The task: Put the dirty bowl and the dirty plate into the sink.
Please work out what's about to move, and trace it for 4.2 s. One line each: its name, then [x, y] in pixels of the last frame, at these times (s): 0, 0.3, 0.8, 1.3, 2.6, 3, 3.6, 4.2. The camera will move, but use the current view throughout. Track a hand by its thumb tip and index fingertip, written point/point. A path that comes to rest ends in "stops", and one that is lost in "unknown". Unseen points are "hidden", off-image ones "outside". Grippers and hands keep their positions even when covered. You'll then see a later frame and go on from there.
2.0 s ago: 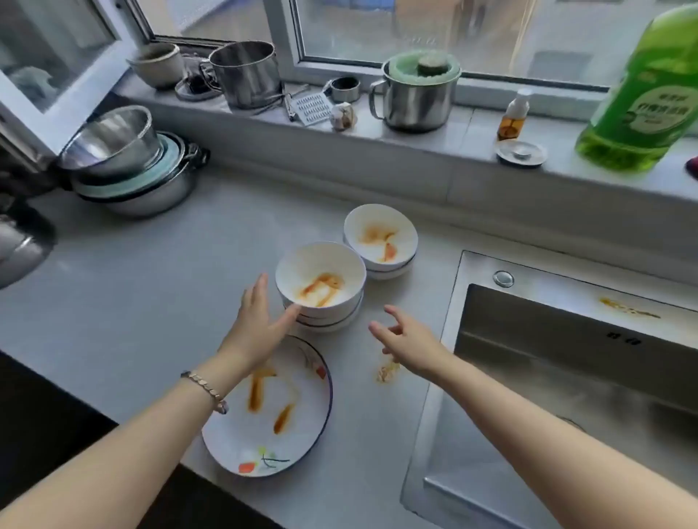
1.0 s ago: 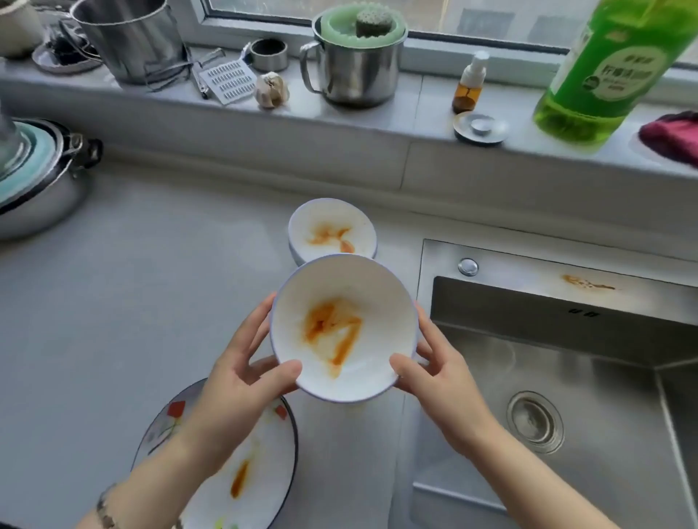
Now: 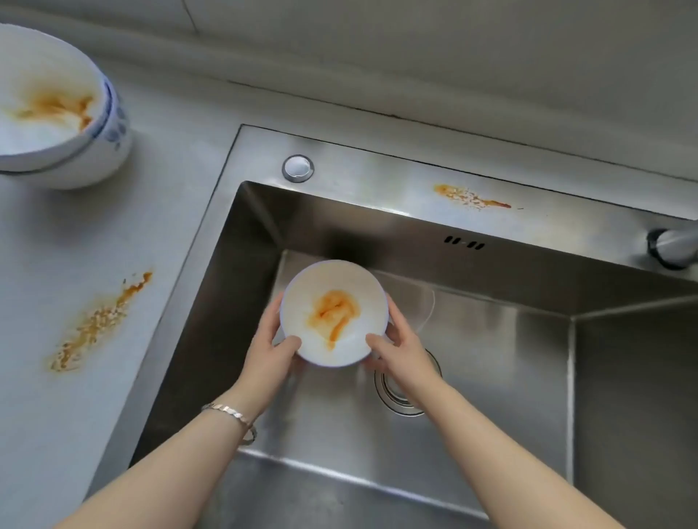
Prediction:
white bowl with sauce stain: [334, 313] [318, 295] [311, 285] stops
white blue-rimmed bowl: [44, 98] [44, 98] [44, 98] [31, 106] [414, 314] stops
white bowl with blue pattern: [82, 166] [82, 166] [82, 166] [101, 198] hidden hidden [368, 344] [368, 344]
left hand: [307, 341]/[293, 288] [305, 342]/[290, 289] outside outside [300, 402]/[306, 392] [311, 409]/[316, 404] outside outside
right hand: [366, 339]/[372, 291] [348, 317]/[358, 276] [140, 204]/[169, 176] [65, 155]/[90, 111] [434, 351]/[451, 321] [425, 380]/[437, 355] outside/[16, 382] outside

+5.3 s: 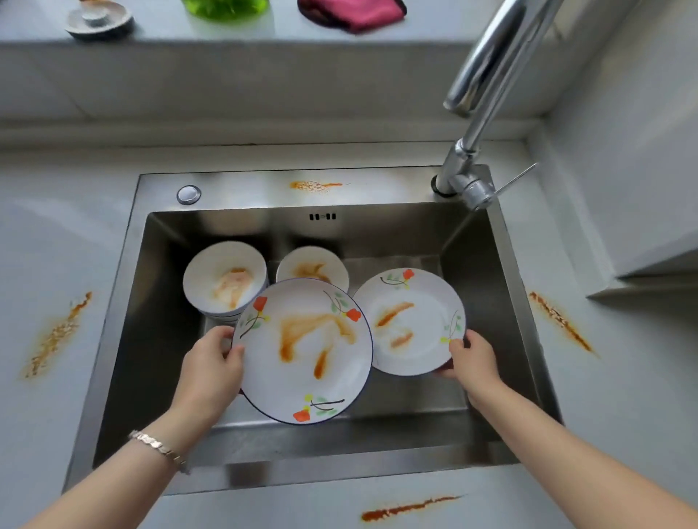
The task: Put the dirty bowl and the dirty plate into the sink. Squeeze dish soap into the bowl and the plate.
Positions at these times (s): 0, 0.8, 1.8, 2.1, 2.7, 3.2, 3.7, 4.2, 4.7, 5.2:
dark-rimmed floral plate: [302, 350] [359, 368] [376, 392] stops
white floral plate: [408, 321] [393, 280] stops
green dish soap pump bottle: [226, 9] [226, 9] [226, 9] [226, 9] [226, 9] outside outside [413, 377] [455, 383] [452, 381]
left hand: [241, 341]/[245, 329] [311, 346]/[314, 341] [342, 365]/[342, 354] [287, 329]/[287, 342] outside outside [98, 5]/outside [408, 361]/[410, 285] [502, 350]/[483, 286] [481, 316]/[455, 277]
right hand: [450, 340]/[446, 329] [433, 333]/[437, 321] [422, 353]/[410, 348] [364, 320]/[361, 327] outside outside outside [397, 397]/[417, 292] [505, 306]/[497, 228] [451, 237]/[444, 223]

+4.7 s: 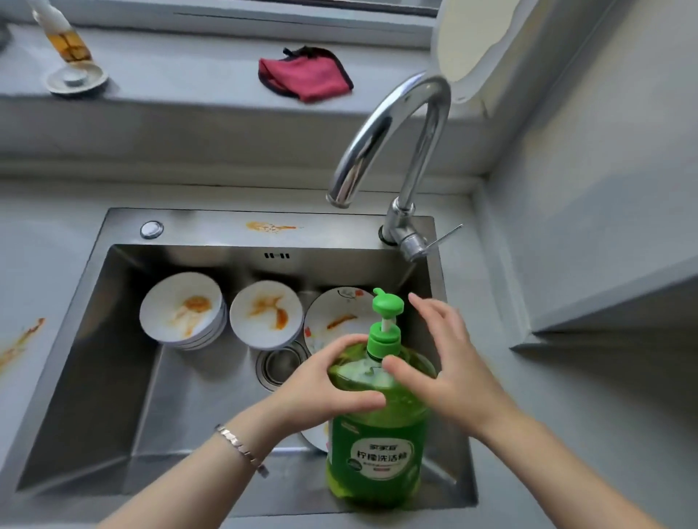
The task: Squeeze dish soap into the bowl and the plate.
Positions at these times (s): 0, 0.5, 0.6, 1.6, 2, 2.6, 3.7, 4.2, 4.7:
green dish soap pump bottle: [377, 425] [375, 415] [374, 413] [398, 467] [402, 520] [357, 476] [251, 406] [180, 410] [175, 411]
left hand: [386, 403]/[382, 341] [382, 368]/[374, 327] [380, 363]/[371, 325] [410, 448]/[388, 369] [417, 501]/[396, 431] [359, 459]/[344, 378] [232, 365]/[246, 328] [158, 373]/[176, 329] [153, 365]/[173, 325]
right hand: [378, 367]/[396, 290] [368, 291]/[364, 278] [368, 289]/[364, 277] [385, 321]/[377, 305] [394, 370]/[386, 359] [336, 321]/[327, 305] [240, 293]/[236, 283] [170, 287]/[170, 275] [168, 294]/[160, 286]

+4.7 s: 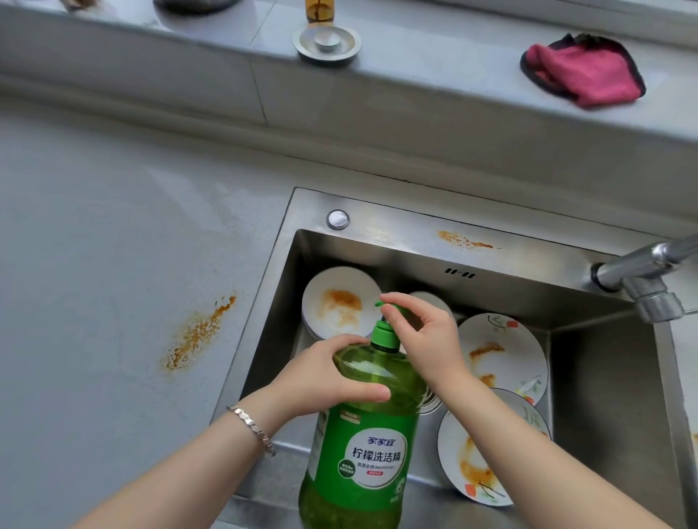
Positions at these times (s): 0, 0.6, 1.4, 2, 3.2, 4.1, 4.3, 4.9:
white bowl with sauce stain: [341, 303] [341, 303] [343, 306] [368, 423] [416, 445] stops
white blue-rimmed bowl: [432, 302] [432, 302] [432, 302] [432, 302] [365, 375] [321, 408] [300, 428] [300, 428]
green dish soap pump bottle: [363, 434] [494, 459] [487, 415] [517, 421] [530, 406] [485, 416] [476, 417] [370, 434]
left hand: [391, 398]/[376, 341] [492, 516]/[506, 394] [323, 337]/[307, 317] [321, 423]/[330, 391] [328, 386]/[326, 367] [312, 421]/[289, 394] [430, 481]/[425, 351] [386, 416]/[379, 339]
right hand: [384, 307]/[376, 297] [493, 394]/[518, 402] [487, 413]/[510, 397] [530, 418]/[554, 405] [534, 404]/[563, 389] [493, 415]/[513, 385] [472, 405]/[495, 356] [378, 294]/[385, 277]

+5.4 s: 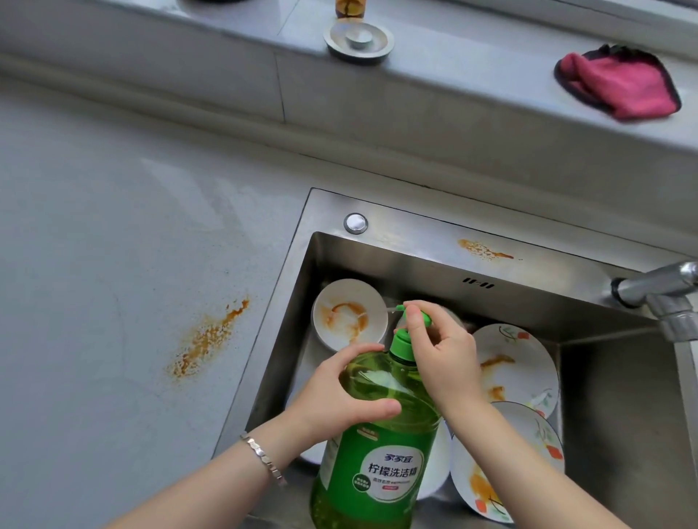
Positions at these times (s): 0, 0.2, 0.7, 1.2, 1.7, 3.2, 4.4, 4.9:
white bowl with ring-shaped stain: [349, 315] [349, 315] [349, 315] [349, 315] [349, 315] [379, 342] [385, 467] outside
green dish soap pump bottle: [378, 442] [382, 441] [453, 455] [458, 451] [473, 453] [501, 401] [531, 439] [536, 448]
left hand: [400, 410]/[388, 347] [407, 409]/[398, 348] [495, 450]/[485, 377] [485, 418]/[469, 368] [477, 437]/[470, 367] [339, 350]/[338, 320] [335, 436]/[342, 405] [483, 494]/[466, 348]
right hand: [409, 308]/[398, 305] [417, 311]/[409, 308] [523, 349]/[506, 339] [492, 320]/[479, 320] [498, 328]/[500, 316] [525, 384]/[557, 338] [571, 413]/[598, 362] [593, 387]/[615, 325]

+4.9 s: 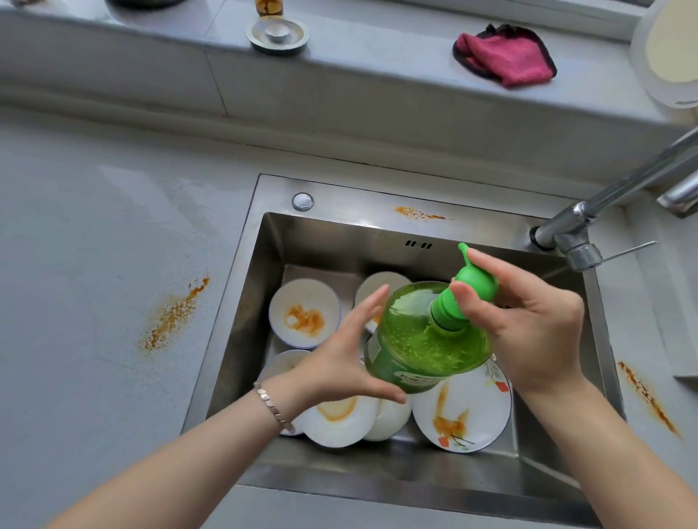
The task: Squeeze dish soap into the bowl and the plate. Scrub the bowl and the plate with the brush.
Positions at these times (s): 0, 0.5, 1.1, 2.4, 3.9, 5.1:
green dish soap pump bottle: [425, 338] [333, 389] [334, 384] [338, 147] hidden hidden
left hand: [408, 397]/[390, 286] [355, 392]/[329, 311] [354, 378]/[328, 309] [313, 255]/[312, 250] unknown
right hand: [455, 282]/[477, 239] [340, 263]/[340, 252] [345, 267]/[340, 262] [350, 58]/[356, 10] unknown

